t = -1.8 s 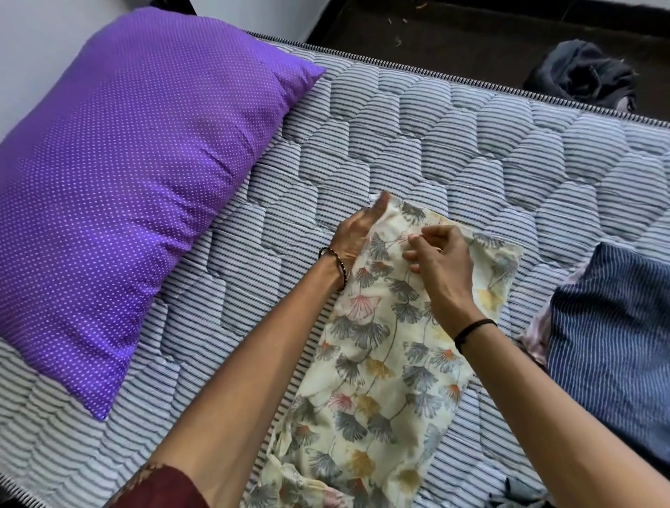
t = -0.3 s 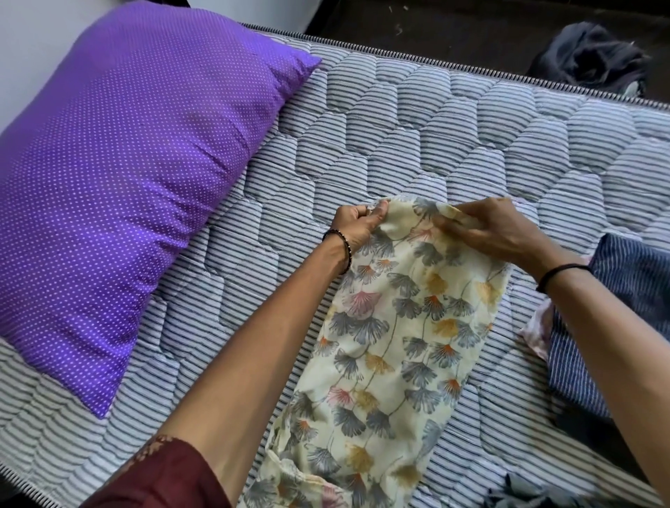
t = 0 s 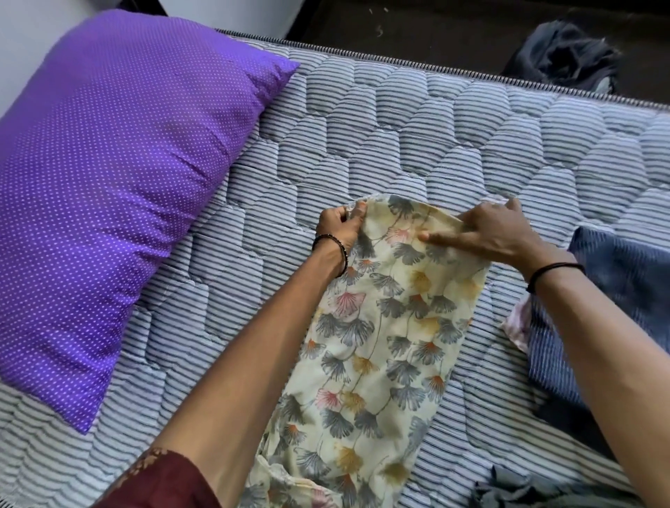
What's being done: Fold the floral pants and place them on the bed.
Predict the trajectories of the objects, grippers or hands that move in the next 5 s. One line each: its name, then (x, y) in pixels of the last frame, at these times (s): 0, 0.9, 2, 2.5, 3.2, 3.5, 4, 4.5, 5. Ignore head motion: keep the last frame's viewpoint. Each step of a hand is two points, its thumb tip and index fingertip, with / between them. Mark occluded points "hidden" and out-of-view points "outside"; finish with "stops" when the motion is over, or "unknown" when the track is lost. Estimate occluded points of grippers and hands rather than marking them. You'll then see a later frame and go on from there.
cream floral pants: (375, 351) (380, 355) (379, 368) (378, 385) (385, 384) (380, 395) (378, 396) (370, 413) (367, 414)
left hand: (363, 203)/(352, 224) (367, 201)/(360, 222) (398, 288)/(402, 250) (371, 335)/(375, 296) (354, 395)/(349, 350) (342, 439)/(344, 395) (319, 503)/(312, 478) outside/(244, 476) outside
right hand: (423, 235)/(464, 251) (461, 235)/(477, 230) (408, 306)/(430, 267) (396, 363)/(426, 316) (397, 445)/(423, 384) (363, 482)/(372, 419) outside/(373, 490) outside outside

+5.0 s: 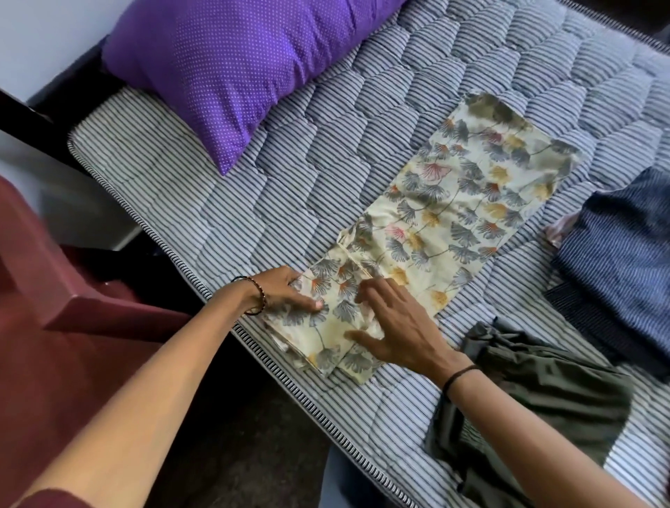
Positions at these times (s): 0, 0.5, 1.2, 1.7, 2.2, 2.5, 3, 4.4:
cream floral pants: (424, 233) (420, 229) (469, 203) (471, 199) (469, 190) (469, 192) (468, 194) (464, 193)
left hand: (325, 304)/(305, 296) (319, 304)/(303, 313) (408, 186)/(421, 220) (409, 200)/(398, 193) (407, 185)/(389, 191) (403, 183)/(388, 182) (406, 183)/(398, 177) (413, 168)/(401, 167)
right hand: (345, 331)/(359, 299) (337, 370)/(348, 293) (478, 217)/(432, 227) (453, 232)/(447, 238) (470, 202)/(459, 207) (472, 234)/(480, 215) (493, 230)/(490, 230) (452, 211)/(490, 198)

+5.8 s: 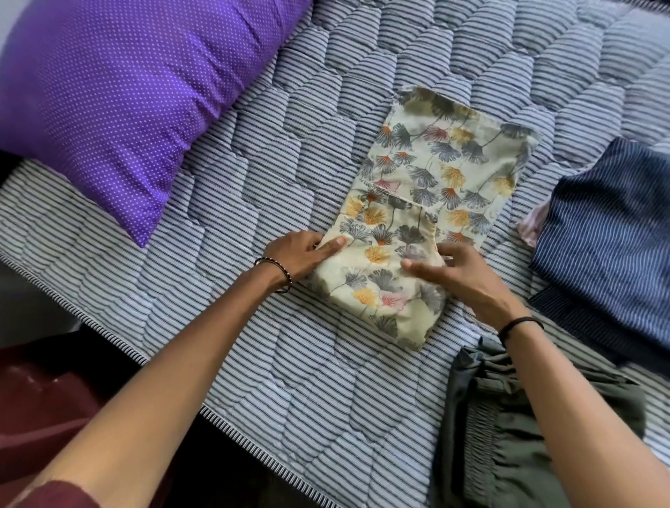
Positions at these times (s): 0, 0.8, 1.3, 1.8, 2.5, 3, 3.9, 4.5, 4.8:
cream floral pants: (419, 212) (426, 211) (421, 211) (422, 218) (412, 217) (408, 222) (383, 266) stops
left hand: (345, 242)/(317, 257) (376, 259)/(384, 227) (372, 261)/(383, 224) (397, 179)/(373, 145) (416, 120)/(400, 122) (375, 145)/(374, 128) (319, 261)/(314, 251) (380, 233)/(389, 198) (379, 239)/(389, 205)
right hand: (405, 263)/(412, 262) (375, 269)/(399, 240) (391, 278)/(421, 248) (479, 188)/(511, 174) (493, 134)/(501, 142) (515, 156)/(517, 159) (383, 318)/(393, 321) (386, 235)/(403, 204) (390, 258)/(414, 225)

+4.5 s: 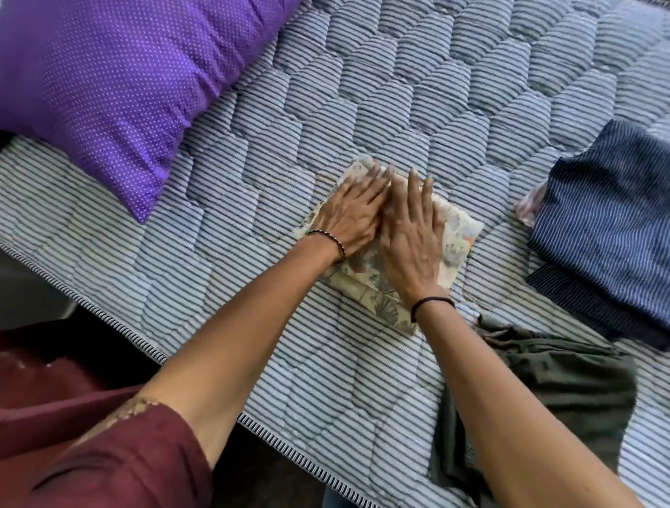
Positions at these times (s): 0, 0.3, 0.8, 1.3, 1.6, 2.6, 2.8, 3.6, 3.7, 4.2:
cream floral pants: (385, 246) (383, 245) (386, 247) (393, 245) (391, 257) outside outside outside outside outside
left hand: (382, 213)/(391, 179) (381, 220)/(391, 187) (380, 222)/(386, 184) (366, 211)/(338, 201) (369, 223)/(354, 218) outside outside outside outside outside
right hand: (389, 215)/(405, 185) (391, 238)/(416, 206) (404, 239)/(424, 209) (460, 235)/(439, 255) (432, 255)/(428, 259) outside outside outside outside outside

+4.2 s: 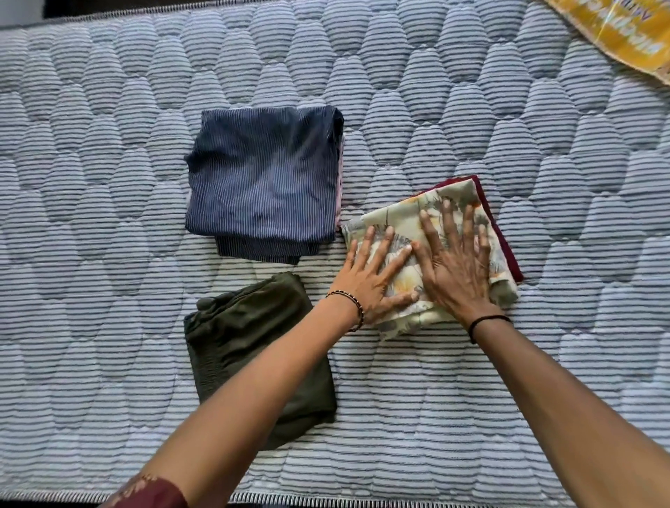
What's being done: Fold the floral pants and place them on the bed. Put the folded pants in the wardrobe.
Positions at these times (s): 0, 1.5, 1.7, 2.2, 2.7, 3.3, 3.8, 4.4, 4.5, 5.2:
folded olive green pants: (260, 356) (259, 364) (256, 367) (212, 385) outside outside hidden hidden hidden hidden
left hand: (410, 293)/(405, 243) (226, 355)/(222, 344) (225, 364)/(225, 350) (163, 405)/(183, 388) outside unknown
right hand: (418, 245)/(427, 211) (252, 318)/(262, 315) (248, 323)/(247, 318) (195, 340)/(203, 331) outside unknown

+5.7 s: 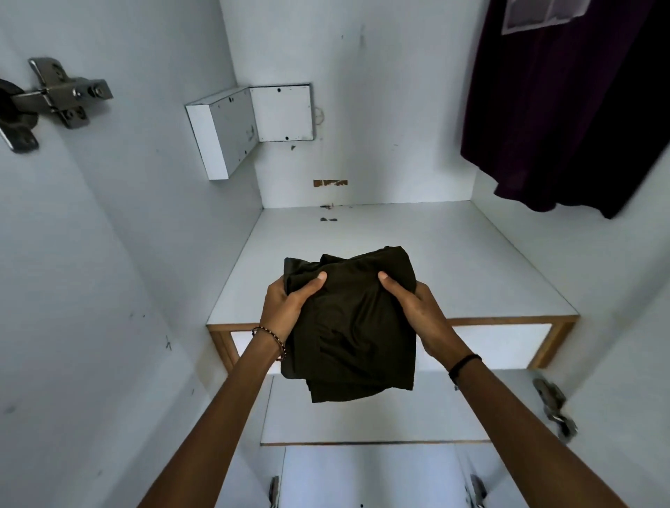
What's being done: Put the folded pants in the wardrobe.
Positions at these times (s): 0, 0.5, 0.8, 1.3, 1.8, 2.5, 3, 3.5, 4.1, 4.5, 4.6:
folded olive green pants: (350, 325) (322, 279) (313, 263) (306, 256) (302, 248) (295, 235) (291, 222) (294, 216) stops
left hand: (323, 276)/(318, 279) (300, 236)/(294, 243) (291, 224)/(274, 227) (286, 230)/(269, 219) (287, 233)/(278, 224) (294, 233)/(286, 223) (290, 222)/(283, 214) (292, 213)/(286, 202) (294, 233)/(288, 221) (309, 244)/(303, 234) (318, 245)/(312, 236)
right hand: (382, 271)/(377, 280) (347, 235)/(345, 242) (343, 230)/(348, 231) (320, 230)/(327, 226) (303, 238)/(303, 233) (300, 231)/(298, 221) (295, 220)/(294, 213) (300, 213)/(301, 216) (307, 229)/(303, 227) (313, 244)/(313, 235) (320, 247)/(321, 236)

